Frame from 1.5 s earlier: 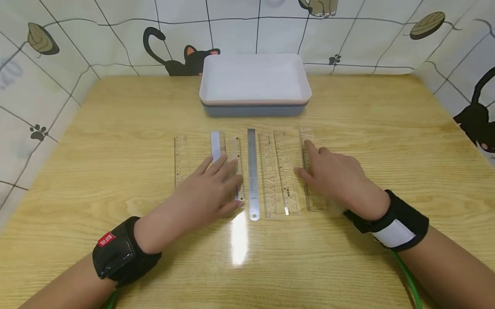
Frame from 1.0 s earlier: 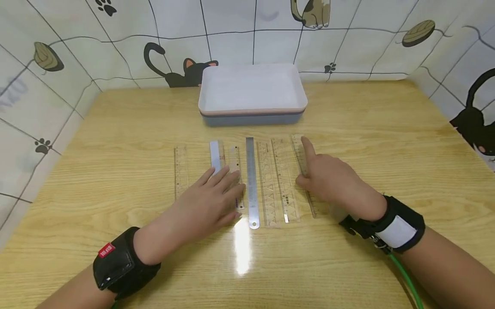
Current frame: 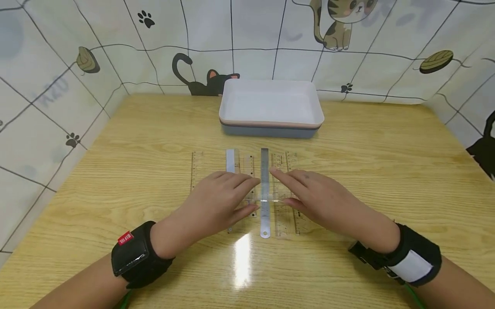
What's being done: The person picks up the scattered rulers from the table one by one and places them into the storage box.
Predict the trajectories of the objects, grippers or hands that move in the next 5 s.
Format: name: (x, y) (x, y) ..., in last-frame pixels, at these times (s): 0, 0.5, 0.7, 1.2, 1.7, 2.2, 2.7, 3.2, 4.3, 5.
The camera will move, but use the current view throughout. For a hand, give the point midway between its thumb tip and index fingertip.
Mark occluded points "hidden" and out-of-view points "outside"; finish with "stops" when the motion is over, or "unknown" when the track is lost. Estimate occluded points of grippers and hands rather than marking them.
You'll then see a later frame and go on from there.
wide clear plastic ruler: (274, 188) (266, 180) (265, 175) (271, 105) (272, 111) (273, 118) stops
clear plastic ruler with black logo: (298, 192) (298, 192) (298, 192) (298, 192) (298, 192) (298, 192) (298, 192) (298, 192) (319, 191) (314, 191)
left hand: (261, 193) (252, 181) (253, 176) (271, 218) (273, 228) (272, 227) (273, 229) (268, 226) stops
right hand: (280, 187) (286, 178) (288, 170) (298, 105) (292, 108) (291, 116) (293, 114) (290, 157) (307, 163) (298, 163)

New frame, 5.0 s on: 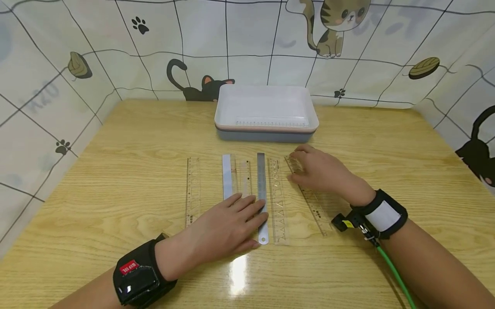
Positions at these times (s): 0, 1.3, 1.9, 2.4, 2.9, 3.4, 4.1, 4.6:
clear plastic ruler with black logo: (311, 195) (329, 214) (339, 204) (341, 195) (335, 176) (326, 146) (283, 155) (285, 160)
left hand: (267, 230) (268, 231) (268, 232) (268, 232) (268, 231) (267, 213) (249, 183) (250, 181)
right hand: (294, 167) (304, 177) (318, 181) (311, 182) (302, 180) (354, 108) (304, 138) (298, 163)

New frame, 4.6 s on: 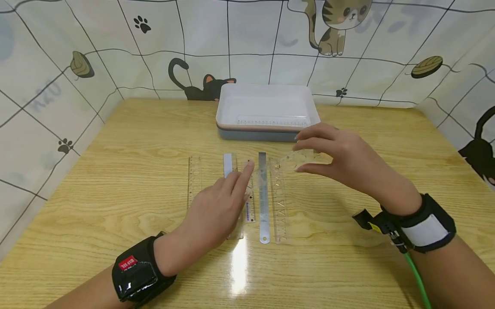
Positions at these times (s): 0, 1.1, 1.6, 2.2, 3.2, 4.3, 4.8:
clear plastic ruler with black logo: (286, 160) (283, 112) (272, 121) stops
clear stencil ruler: (279, 199) (279, 199) (279, 199) (279, 199) (280, 198) (286, 206) (293, 204)
left hand: (252, 180) (275, 234) (276, 234) (276, 239) (277, 248) (278, 250) (280, 237)
right hand: (299, 162) (308, 115) (297, 121) (297, 124) (273, 165) (281, 161) (294, 155)

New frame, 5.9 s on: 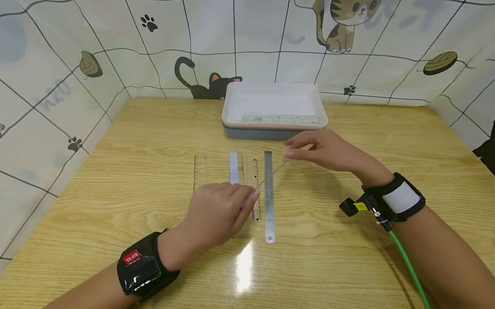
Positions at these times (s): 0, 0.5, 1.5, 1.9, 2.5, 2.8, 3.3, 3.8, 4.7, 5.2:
clear stencil ruler: (269, 178) (260, 168) (270, 136) (279, 101) (277, 118) (279, 118) (276, 121) stops
steel ruler: (269, 197) (269, 197) (269, 197) (269, 197) (269, 197) (269, 197) (270, 196) (271, 199) (280, 199) (274, 185)
left hand: (258, 196) (254, 182) (264, 212) (276, 228) (274, 229) (275, 230) (276, 237) (277, 234) (279, 231) (271, 216)
right hand: (290, 157) (274, 162) (290, 137) (291, 107) (292, 120) (287, 116) (273, 154) (269, 159) (278, 151) (271, 130)

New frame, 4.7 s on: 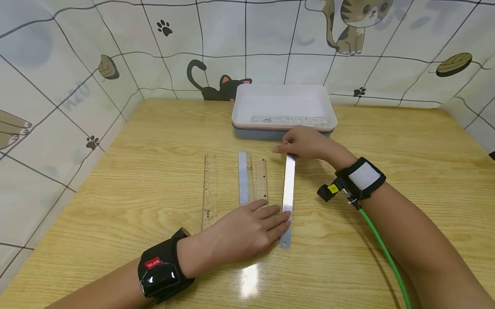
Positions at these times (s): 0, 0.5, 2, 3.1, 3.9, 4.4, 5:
steel ruler: (288, 198) (283, 184) (264, 182) (284, 113) (278, 120) (281, 118) (283, 117)
left hand: (287, 230) (280, 215) (254, 196) (263, 204) stops
right hand: (286, 152) (280, 131) (277, 177) (297, 116) (288, 120) (289, 120) (268, 151)

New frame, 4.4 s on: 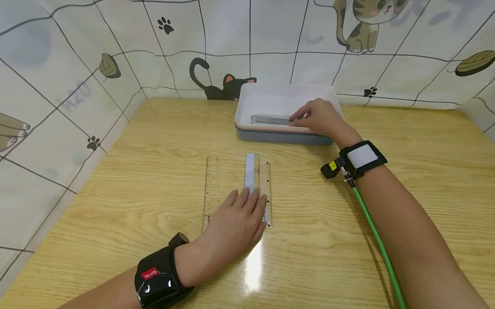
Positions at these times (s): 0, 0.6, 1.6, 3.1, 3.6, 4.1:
short translucent ruler with black dots: (265, 193) (265, 193) (265, 194) (263, 180) (261, 169) (277, 131)
left hand: (268, 211) (266, 211) (266, 211) (254, 190) (250, 184) (260, 199)
right hand: (295, 122) (273, 154) (264, 168) (270, 180) (270, 169) (287, 130)

